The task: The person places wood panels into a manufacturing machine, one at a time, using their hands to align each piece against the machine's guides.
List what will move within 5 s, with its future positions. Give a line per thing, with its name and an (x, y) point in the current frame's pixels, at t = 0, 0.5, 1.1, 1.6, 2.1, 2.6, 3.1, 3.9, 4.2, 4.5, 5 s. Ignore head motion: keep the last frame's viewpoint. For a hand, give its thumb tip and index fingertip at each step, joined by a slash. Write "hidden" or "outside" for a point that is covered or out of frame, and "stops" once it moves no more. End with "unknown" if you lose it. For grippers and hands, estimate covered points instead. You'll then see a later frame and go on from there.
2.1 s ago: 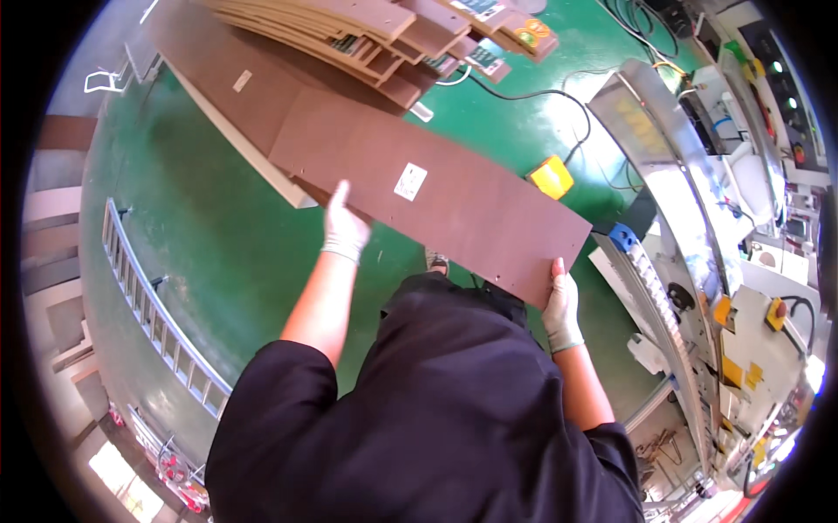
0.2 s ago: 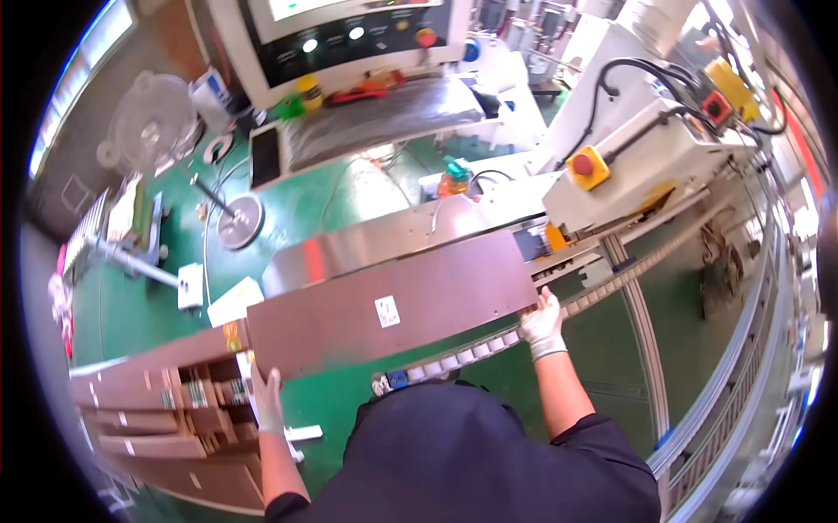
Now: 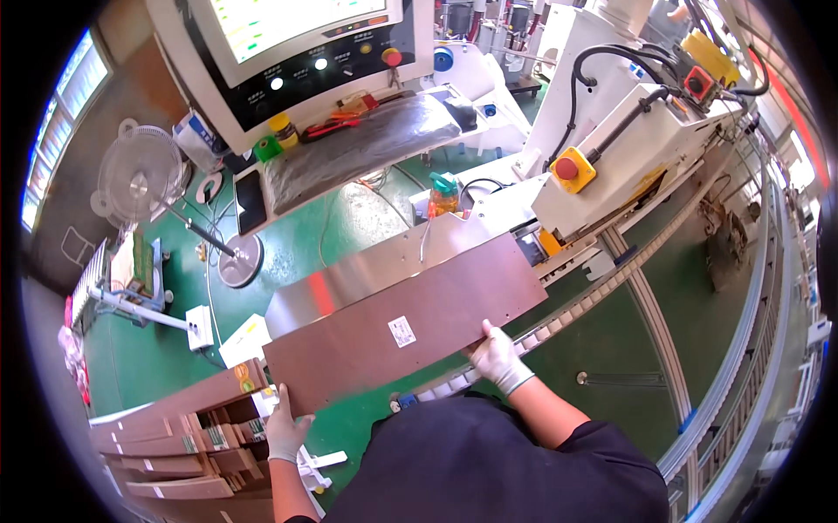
wide brown wood panel: (407, 327) (449, 302) (517, 274) (548, 263) (591, 242) (630, 227) (650, 226) hidden hidden hidden hidden
wide brown wood panel: (225, 513) (225, 513) (225, 513) (225, 513) (225, 513) hidden hidden (235, 516) (232, 513) (246, 520) outside
left hand: (311, 421)/(276, 383) (323, 419)/(288, 369) (409, 379)/(368, 332) (372, 324)/(364, 315) (372, 328)/(368, 320) (365, 323)/(359, 317) (369, 399)/(359, 381) outside/(305, 520) (295, 519)/(297, 518) (318, 520)/(318, 521) (386, 496)/(394, 484)
right hand: (485, 319)/(471, 315) (498, 315)/(485, 315) (556, 279)/(542, 272) (528, 293)/(511, 295) (543, 288)/(530, 286) (578, 264)/(567, 264) (474, 346)/(481, 344) (438, 371)/(442, 354) (440, 368)/(444, 348) (439, 372)/(441, 351) (370, 478)/(370, 476)

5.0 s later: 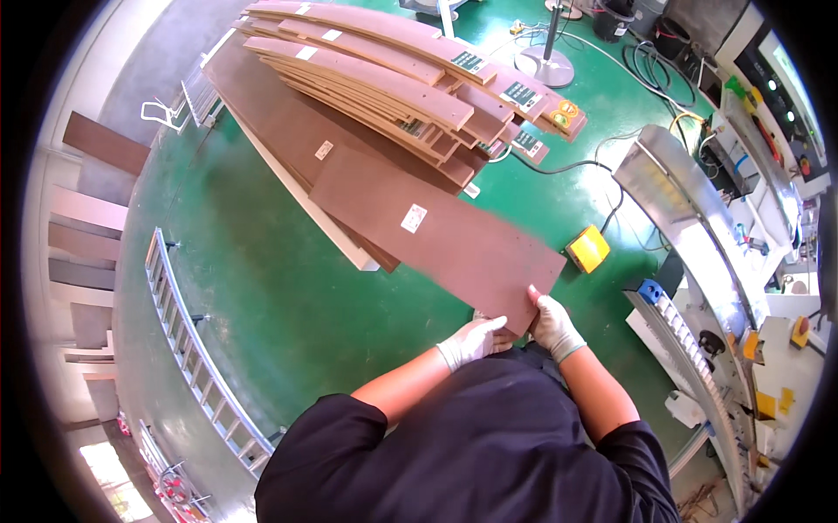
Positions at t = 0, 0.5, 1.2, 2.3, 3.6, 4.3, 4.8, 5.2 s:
wide brown wood panel: (426, 228) (546, 266) (730, 268) (740, 258) (764, 326) (754, 356) (756, 384) (756, 408)
left hand: (503, 314)/(511, 315) (433, 258)/(442, 253) (586, 219)/(587, 221) (563, 182)/(571, 138) (663, 286)/(675, 240) (684, 253)/(684, 242) (684, 254)/(687, 244) (680, 248)/(683, 236)
right hand: (533, 288)/(517, 285) (652, 325)/(644, 312) (713, 350)/(709, 337) (708, 330)/(702, 319) (718, 355)/(717, 341) (721, 357)/(718, 344) (714, 363)/(711, 359) (710, 337)/(709, 334)

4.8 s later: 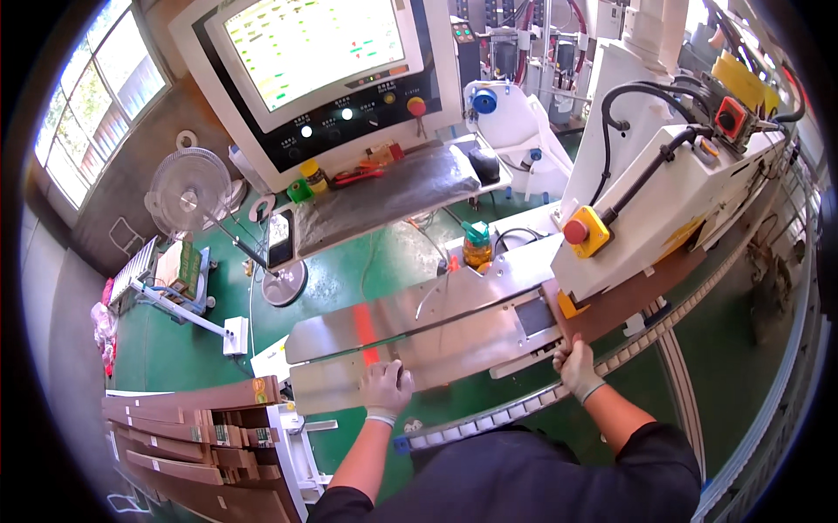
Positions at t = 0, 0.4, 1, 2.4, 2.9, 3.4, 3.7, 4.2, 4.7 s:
wide brown wood panel: (631, 293) (664, 292) hidden hidden hidden hidden hidden hidden hidden
wide brown wood panel: (221, 503) (221, 503) hidden outside (214, 522) outside outside outside (351, 495)
left hand: (405, 374)/(399, 365) (404, 369)/(397, 357) (317, 519)/(320, 516) outside outside outside (345, 519)/(364, 510) outside/(314, 520) (336, 511)/(351, 504)
right hand: (577, 335)/(568, 342) (524, 361)/(522, 359) (429, 411)/(437, 409) (431, 403)/(443, 392) (433, 400)/(446, 388) (385, 490)/(374, 480) (360, 499)/(364, 495) (435, 474)/(437, 467) (557, 406)/(559, 400)

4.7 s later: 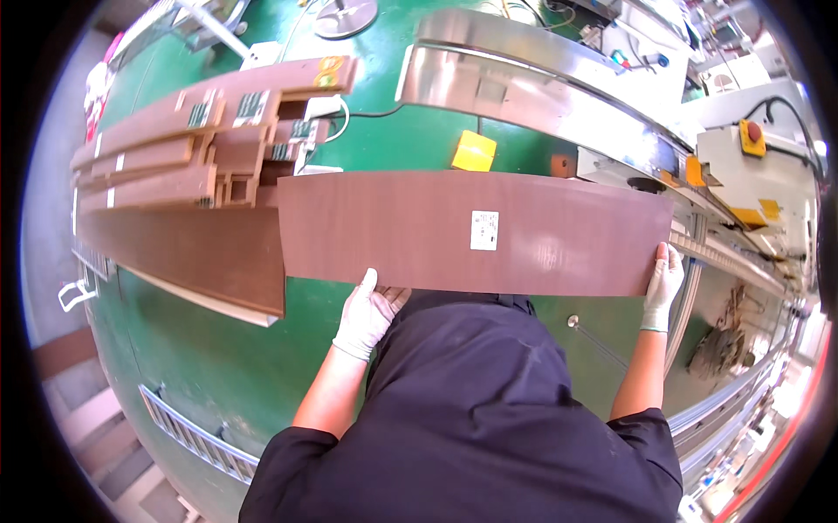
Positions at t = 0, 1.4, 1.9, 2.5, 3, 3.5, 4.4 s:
wide brown wood panel: (482, 233) (620, 125) (681, 148) (685, 181) (698, 199) (734, 222) hidden
left hand: (368, 269)/(387, 264) (461, 145)/(450, 180) (568, 159)/(575, 188) (546, 124)/(545, 96) (546, 120)/(545, 96) (560, 120)/(559, 95) (250, 202)/(273, 189)
right hand: (662, 246)/(658, 243) (637, 194)/(622, 188) (685, 209)/(676, 196) (666, 212)/(652, 206) (664, 213)/(657, 209) (676, 208)/(670, 197) (545, 178)/(545, 176)

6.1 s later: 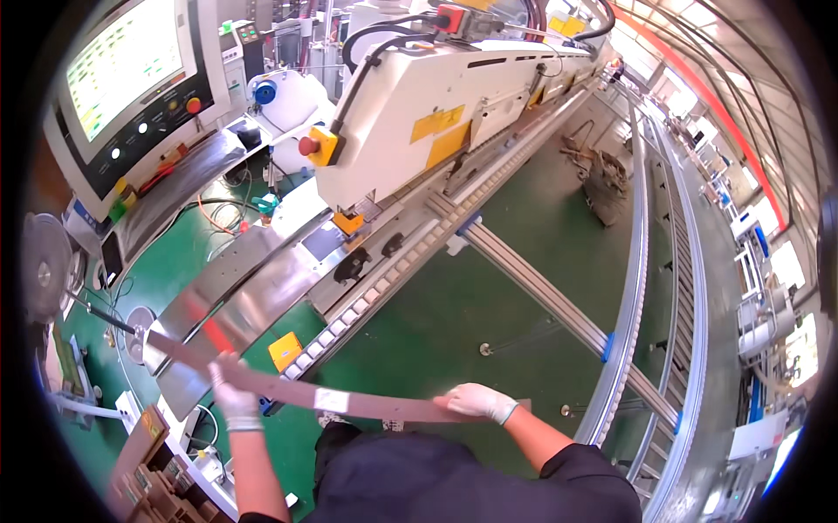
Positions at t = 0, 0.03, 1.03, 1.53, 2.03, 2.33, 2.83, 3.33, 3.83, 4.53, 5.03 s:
narrow brown wood strip: (333, 400) (346, 394) (344, 348) (369, 302) (414, 248) (438, 213) (495, 210) (431, 142) stops
left hand: (208, 367)/(222, 358) (223, 352)/(239, 343) (316, 297)/(326, 305) (335, 276)/(345, 281) (377, 243)/(384, 250) (400, 215)/(411, 221) (434, 207)/(436, 219) (335, 328)/(322, 342) outside/(186, 515) (185, 510)/(192, 512) (221, 445)/(229, 433)
right hand: (439, 399)/(449, 402) (433, 401)/(442, 403) (440, 394)/(451, 403) (455, 365)/(467, 377) (484, 321)/(496, 337) (503, 291)/(507, 308) (521, 248)/(525, 249) (361, 319)/(350, 305) (300, 363)/(298, 355) (254, 391)/(253, 390) (228, 422)/(216, 422)

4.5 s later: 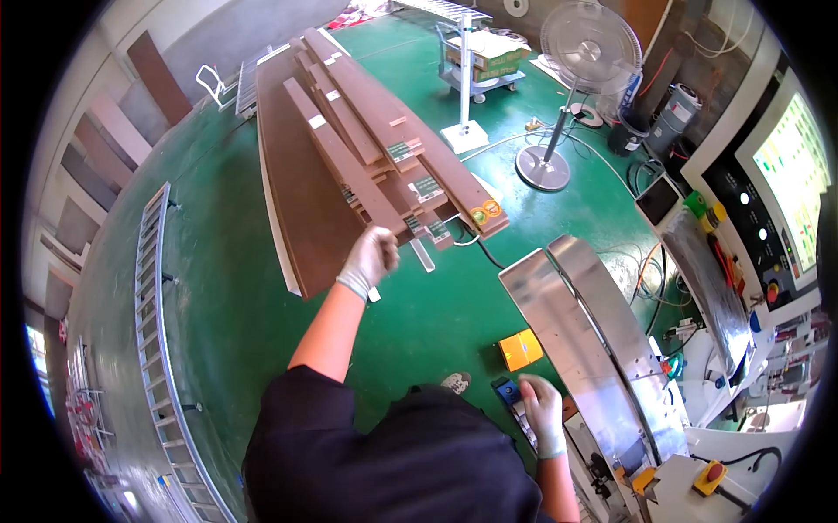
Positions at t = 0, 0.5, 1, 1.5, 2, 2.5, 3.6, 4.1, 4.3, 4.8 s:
narrow brown wood strip: (335, 149) (405, 223) (531, 388) (504, 512) (525, 517) outside outside hidden hidden hidden
left hand: (389, 232)/(387, 241) (477, 343)/(489, 352) (500, 241)/(516, 255) (590, 447)/(583, 450) (594, 453)/(585, 463) (602, 480)/(586, 486) outside/(592, 518) (508, 371)/(496, 365) (371, 235)/(376, 246) (354, 168)/(354, 180)
right hand: (524, 386)/(524, 380) (502, 361)/(502, 341) (527, 512)/(527, 510) (443, 519)/(430, 520) outside outside outside (546, 450)/(552, 449) (538, 433)/(544, 437) (536, 429)/(544, 436)

